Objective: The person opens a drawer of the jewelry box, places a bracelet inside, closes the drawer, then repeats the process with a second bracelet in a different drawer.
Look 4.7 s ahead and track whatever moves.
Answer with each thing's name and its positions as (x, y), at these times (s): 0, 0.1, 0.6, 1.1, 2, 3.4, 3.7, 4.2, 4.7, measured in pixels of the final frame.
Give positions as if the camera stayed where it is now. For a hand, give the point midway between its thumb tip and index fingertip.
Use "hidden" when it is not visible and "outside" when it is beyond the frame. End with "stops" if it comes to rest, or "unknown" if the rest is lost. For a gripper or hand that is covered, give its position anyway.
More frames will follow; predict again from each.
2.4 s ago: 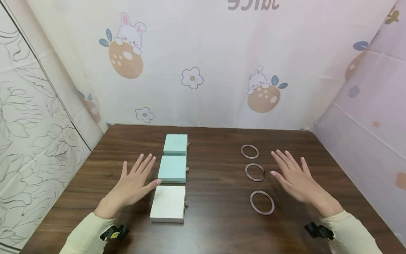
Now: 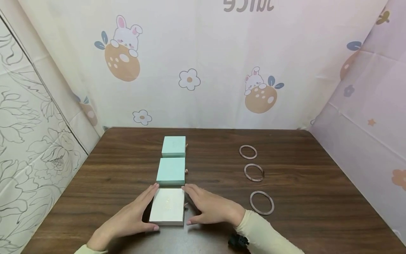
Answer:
white jewelry box with sliding drawer: (167, 206) (167, 206) (168, 206) (168, 206) (181, 200) (213, 184) stops
left hand: (165, 207) (165, 207) (167, 205) (169, 206) (179, 200) (211, 184) stops
right hand: (189, 204) (187, 206) (185, 207) (186, 207) (199, 201) (230, 186) (230, 185) (229, 186) (234, 183)

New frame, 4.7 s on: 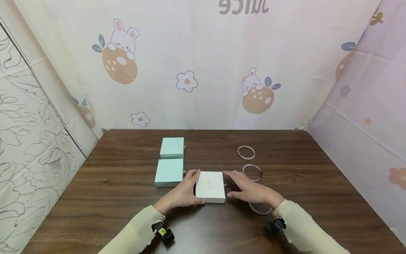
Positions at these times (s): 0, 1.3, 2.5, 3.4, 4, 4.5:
right hand: (232, 184) (229, 188) (233, 189) (235, 189) (238, 190) (240, 190)

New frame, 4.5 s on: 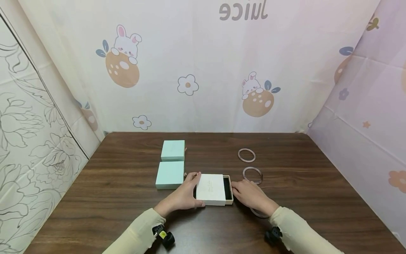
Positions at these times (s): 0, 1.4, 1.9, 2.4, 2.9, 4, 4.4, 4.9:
right hand: (240, 192) (245, 192) (248, 192) (250, 192) (252, 192) (261, 190) (273, 193) (278, 199)

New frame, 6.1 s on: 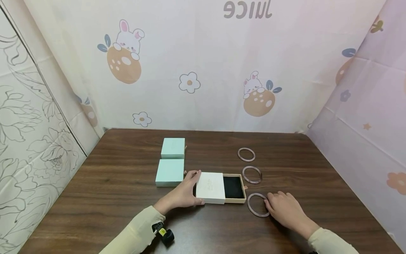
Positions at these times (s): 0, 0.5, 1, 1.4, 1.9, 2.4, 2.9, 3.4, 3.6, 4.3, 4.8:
pale pink bangle bracelet: (259, 205) (260, 205) (257, 196) (254, 191) (247, 188) (239, 187) (236, 187) (235, 187) (233, 187) stops
right hand: (276, 205) (277, 204) (274, 196) (270, 189) (263, 186) (256, 185) (252, 184) (251, 185) (250, 186) stops

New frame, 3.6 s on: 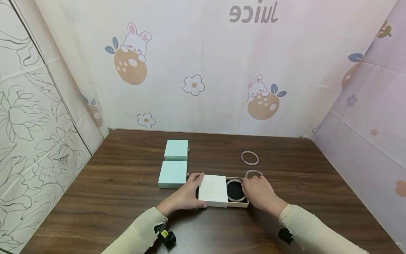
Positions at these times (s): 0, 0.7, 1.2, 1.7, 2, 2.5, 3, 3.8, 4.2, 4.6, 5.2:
right hand: (253, 189) (250, 188) (250, 188) (253, 187) (257, 190) (256, 195) (253, 196) (249, 195) stops

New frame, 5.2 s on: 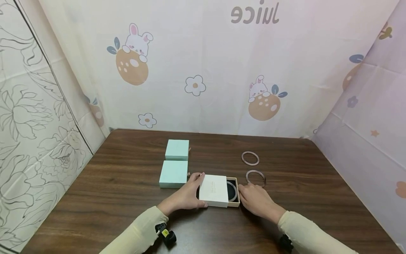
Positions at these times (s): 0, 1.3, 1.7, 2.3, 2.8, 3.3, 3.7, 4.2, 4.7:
white jewelry box with sliding drawer: (214, 190) (214, 190) (214, 190) (214, 191) (213, 190) (214, 190) (214, 188) (216, 178) (217, 158)
right hand: (247, 195) (243, 195) (241, 194) (237, 195) (237, 194) (236, 195) (236, 193) (238, 182) (236, 161)

